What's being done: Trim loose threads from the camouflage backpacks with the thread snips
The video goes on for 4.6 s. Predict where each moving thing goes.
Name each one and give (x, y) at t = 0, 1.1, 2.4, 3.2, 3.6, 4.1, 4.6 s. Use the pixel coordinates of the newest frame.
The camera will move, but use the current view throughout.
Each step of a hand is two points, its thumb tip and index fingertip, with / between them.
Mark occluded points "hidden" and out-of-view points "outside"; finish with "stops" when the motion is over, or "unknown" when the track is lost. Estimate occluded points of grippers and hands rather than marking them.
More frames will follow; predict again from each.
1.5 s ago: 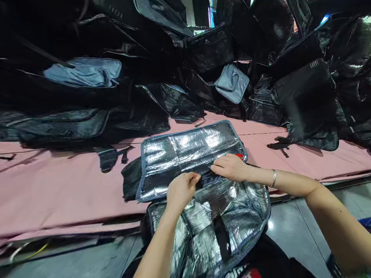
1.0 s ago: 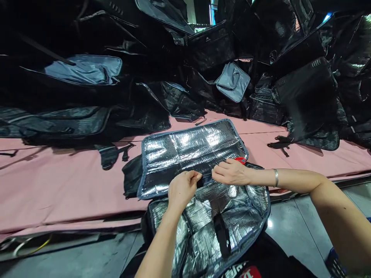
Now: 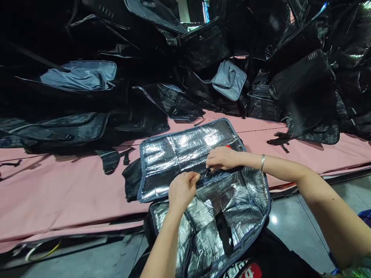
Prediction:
red-handled thread snips: (212, 166) (234, 154) (231, 179) (233, 192) (230, 189) (226, 194) (229, 193)
left hand: (197, 175)/(198, 179) (208, 175)/(208, 177) (196, 179)/(199, 179) (207, 190)/(210, 197) (210, 191)/(210, 195) stops
right hand: (211, 167)/(211, 169) (215, 164)/(214, 158) (220, 168)/(219, 176) (222, 183)/(228, 190) (228, 192)/(228, 188) (224, 195)/(225, 192) (226, 196)/(229, 193)

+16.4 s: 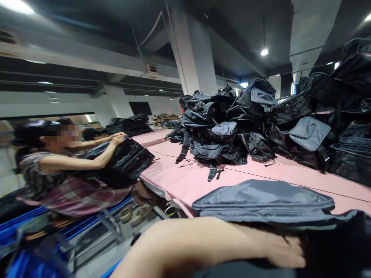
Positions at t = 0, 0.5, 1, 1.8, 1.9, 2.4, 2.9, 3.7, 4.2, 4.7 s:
camouflage backpack with foil and grey lining: (278, 224) (269, 219) (272, 218) (279, 215) (278, 224) (268, 229) (254, 223) (257, 236) (264, 233) (268, 228)
red-handled thread snips: hidden outside outside (311, 162) (311, 157) (313, 155) (313, 153) (320, 163) (295, 170) (289, 166)
left hand: (298, 246)/(297, 241) (273, 195)/(284, 193) unknown

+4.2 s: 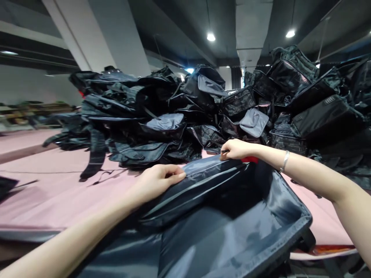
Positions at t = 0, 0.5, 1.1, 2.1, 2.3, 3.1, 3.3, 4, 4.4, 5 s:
camouflage backpack with foil and grey lining: (212, 224) (215, 217) (215, 215) (216, 218) (215, 219) (215, 219) (216, 217) stops
red-handled thread snips: (239, 157) (233, 154) (228, 151) (222, 157) (227, 155) (214, 165) (212, 163) (210, 166) (205, 168) (218, 159)
left hand: (188, 175)/(182, 183) (194, 174)/(192, 174) (198, 173)/(194, 180) (198, 175)/(193, 182) (197, 177)/(193, 182) (195, 182)/(193, 187) (195, 181)/(195, 188) (194, 181)/(194, 187) (193, 180)/(191, 190) (195, 184)/(199, 182)
right hand: (223, 159)/(225, 161) (217, 159)/(218, 154) (212, 159)/(208, 162) (211, 159)/(207, 162) (211, 165)/(208, 166) (215, 170)/(206, 169) (215, 169)/(206, 168) (213, 170)/(204, 170) (206, 172)/(199, 171) (218, 160)/(213, 160)

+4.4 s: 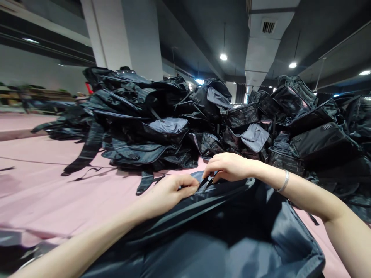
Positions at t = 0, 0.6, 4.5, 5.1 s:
camouflage backpack with foil and grey lining: (219, 232) (220, 230) (207, 197) (209, 217)
red-handled thread snips: (211, 178) (225, 170) (306, 219) (249, 245)
left hand: (200, 189)/(196, 200) (203, 194)/(205, 192) (191, 175)/(188, 171) (198, 246)/(204, 243)
right hand: (212, 182)/(205, 181) (226, 171)/(220, 170) (306, 214)/(293, 212) (242, 226)/(241, 242)

